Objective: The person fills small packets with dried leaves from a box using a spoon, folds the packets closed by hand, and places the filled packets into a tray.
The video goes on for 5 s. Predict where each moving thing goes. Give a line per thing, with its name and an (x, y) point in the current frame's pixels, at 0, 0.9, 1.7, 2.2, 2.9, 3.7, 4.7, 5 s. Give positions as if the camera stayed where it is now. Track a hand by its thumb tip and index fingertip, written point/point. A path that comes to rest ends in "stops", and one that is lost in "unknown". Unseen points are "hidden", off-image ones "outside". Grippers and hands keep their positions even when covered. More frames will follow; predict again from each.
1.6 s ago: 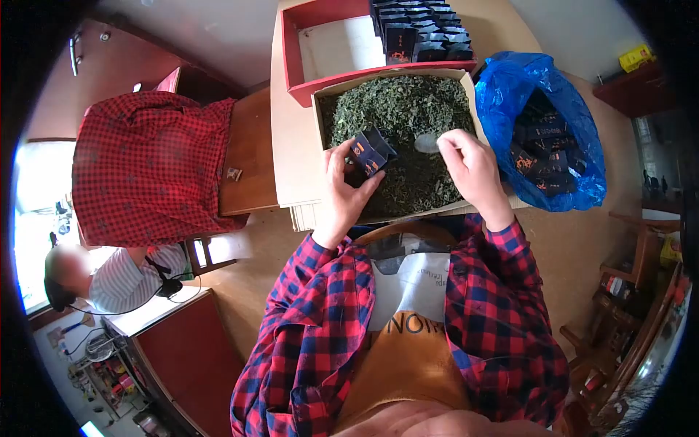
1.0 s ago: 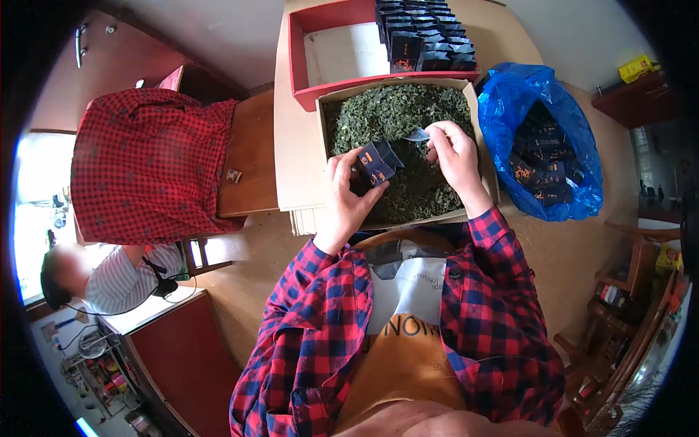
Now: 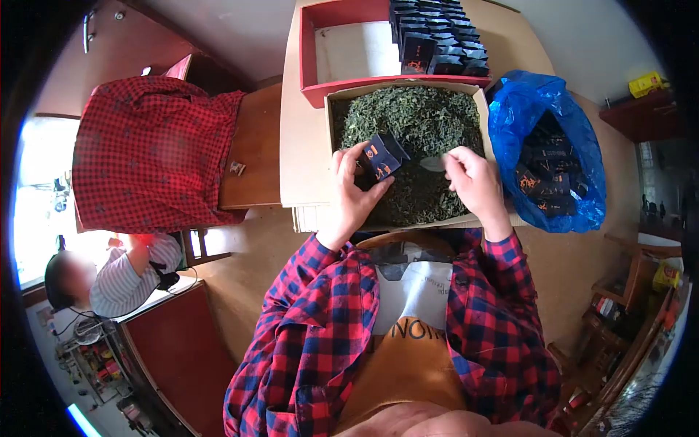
clear plastic spoon: (439, 165) (449, 146) (434, 170) (430, 139) (435, 156) (434, 167) (449, 149) (429, 161)
right hand: (446, 159)/(445, 161) (469, 149)/(459, 147) (441, 163)/(438, 164) (439, 136)/(434, 135) (457, 162)/(448, 156) (438, 160)/(438, 162) (470, 155)/(459, 151) (439, 185)/(436, 175)

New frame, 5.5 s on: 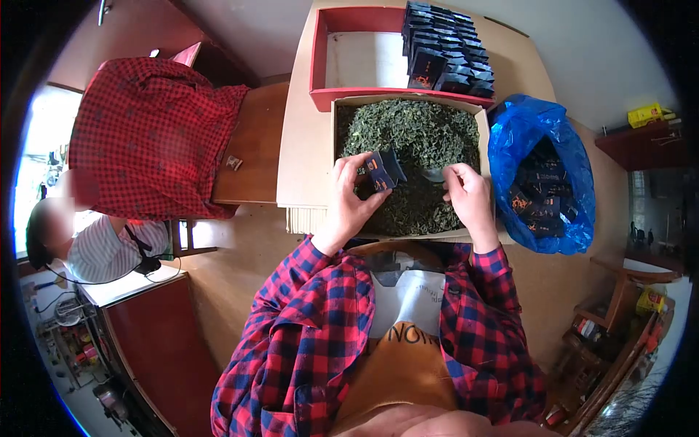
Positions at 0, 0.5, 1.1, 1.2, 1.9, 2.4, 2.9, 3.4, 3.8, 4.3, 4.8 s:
clear plastic spoon: (439, 175) (441, 156) (475, 172) (475, 171) (480, 180) (425, 177) (442, 146) (436, 157) (445, 155) (430, 148) (446, 156)
small black packet with orange print: (382, 172) (384, 175) (399, 173) (405, 174) (405, 163) (374, 157) (385, 155) (398, 160) (382, 157) (383, 160) (396, 163)
left hand: (385, 190)/(370, 154) (386, 197)/(375, 159) (394, 192)/(389, 155) (399, 192)/(396, 154) (410, 185)/(396, 146) (388, 183)/(366, 144) (390, 182)/(374, 140) (397, 182)/(388, 141) (389, 181)/(372, 143) (389, 182)/(370, 144) (394, 185)/(383, 145)
right hand: (445, 170)/(443, 172) (451, 153)/(446, 151) (491, 175)/(480, 170) (490, 175)/(481, 170) (488, 194)/(488, 185) (428, 169)/(428, 172) (455, 141)/(448, 141) (446, 173)/(445, 163) (456, 156)/(455, 153) (440, 145)/(435, 144) (466, 168)/(460, 160)

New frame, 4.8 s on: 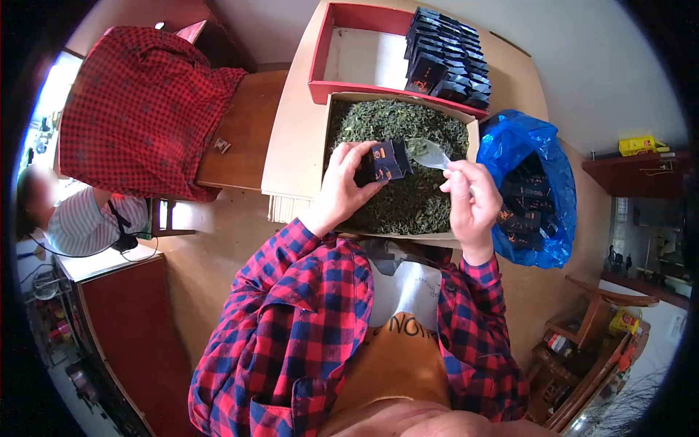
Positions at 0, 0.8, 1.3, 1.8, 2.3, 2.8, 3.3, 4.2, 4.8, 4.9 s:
clear plastic spoon: (437, 160) (423, 173) (427, 154) (440, 159) (443, 161) (422, 173) (439, 160) (453, 188) (451, 198) (450, 198)
small black packet with orange print: (386, 162) (379, 159) (380, 162) (392, 166) (386, 164) (379, 164) (385, 168) (388, 175) (399, 151) (400, 124)
left hand: (381, 183)/(376, 142) (375, 182)/(368, 143) (374, 184)/(367, 145) (378, 184)/(377, 146) (378, 184)/(373, 145) (372, 188)/(360, 150) (373, 190)/(366, 152) (380, 192)/(369, 153) (385, 176)/(367, 139) (391, 153)/(373, 117)
right hand: (454, 173)/(450, 164) (432, 170)/(433, 171) (438, 156)/(434, 152) (460, 172)/(451, 162) (447, 180)/(450, 170) (427, 170)/(427, 172) (454, 169)/(449, 162) (460, 203)/(459, 195) (458, 209)/(457, 202) (456, 210)/(456, 203)

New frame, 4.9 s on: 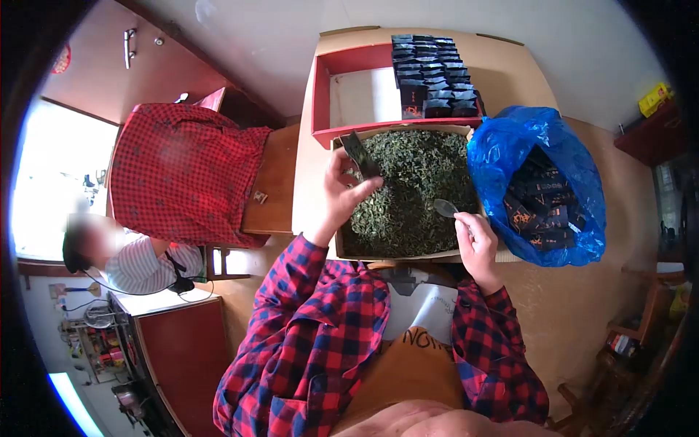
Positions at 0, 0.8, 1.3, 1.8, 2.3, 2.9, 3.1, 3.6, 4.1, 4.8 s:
clear plastic spoon: (451, 212) (446, 220) (446, 222) (443, 221) (441, 219) (441, 220) (442, 222) stops
small black packet with orange print: (359, 156) (381, 80) (407, 100) stops
left hand: (380, 182)/(361, 153) (402, 96)/(377, 88) (408, 110)/(391, 103) (403, 119)/(391, 109) (409, 119)/(399, 105) (390, 112)/(390, 101) (397, 118)/(399, 103) (275, 378)/(304, 381) (285, 398)/(313, 399) (271, 389)/(297, 391)
right hand: (460, 222)/(458, 216) (454, 229)/(453, 224) (452, 232)/(452, 227) (450, 232)/(449, 226) (448, 231)/(447, 225) (450, 229)/(449, 224) (450, 230)/(449, 225) (446, 233)/(447, 228) stops

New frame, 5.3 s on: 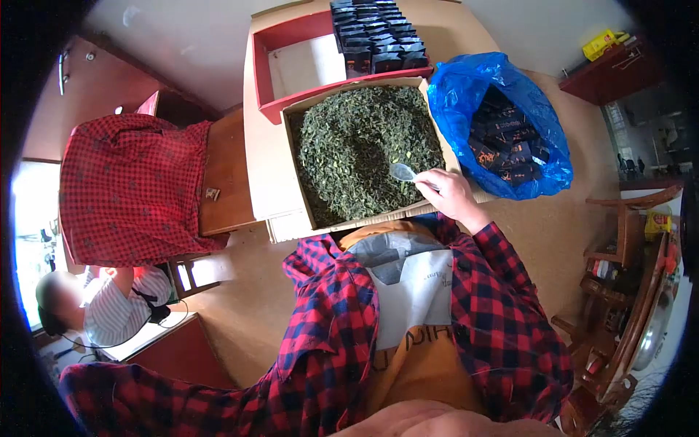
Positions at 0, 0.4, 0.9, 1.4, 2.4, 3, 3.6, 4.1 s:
left hand: (297, 395)/(332, 393) (300, 399)/(338, 403) (301, 404)/(336, 416) (296, 406)/(326, 428) (313, 394)/(332, 430) (295, 397)/(305, 433) (300, 389)/(308, 431) (337, 266)/(339, 245)

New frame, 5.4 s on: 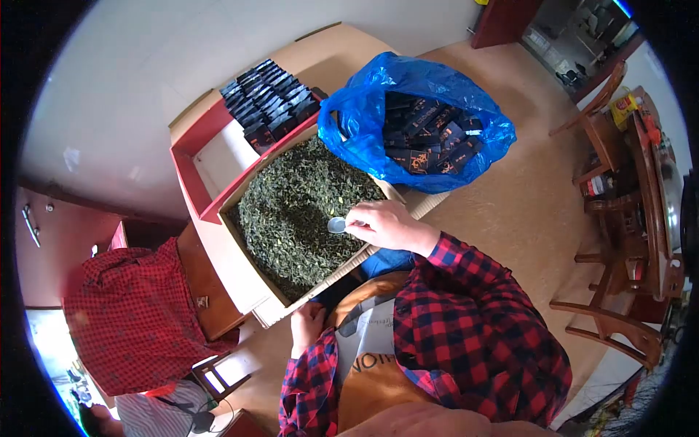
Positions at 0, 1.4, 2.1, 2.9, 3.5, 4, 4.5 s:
small black packet with orange print: hidden hidden (434, 129) (307, 239) (296, 248) (304, 254) (303, 250)
left hand: (324, 310)/(319, 309) (303, 281)/(302, 275) (313, 354)/(315, 334) (327, 261)/(284, 228) (302, 265)/(272, 245) (306, 266)/(280, 246) (307, 265)/(281, 244)
right hand: (349, 230)/(353, 225) (434, 122)/(421, 111) (426, 150)/(429, 121) (311, 272)/(294, 235) (316, 243)/(308, 223) (316, 270)/(306, 258) (308, 268)/(298, 254)

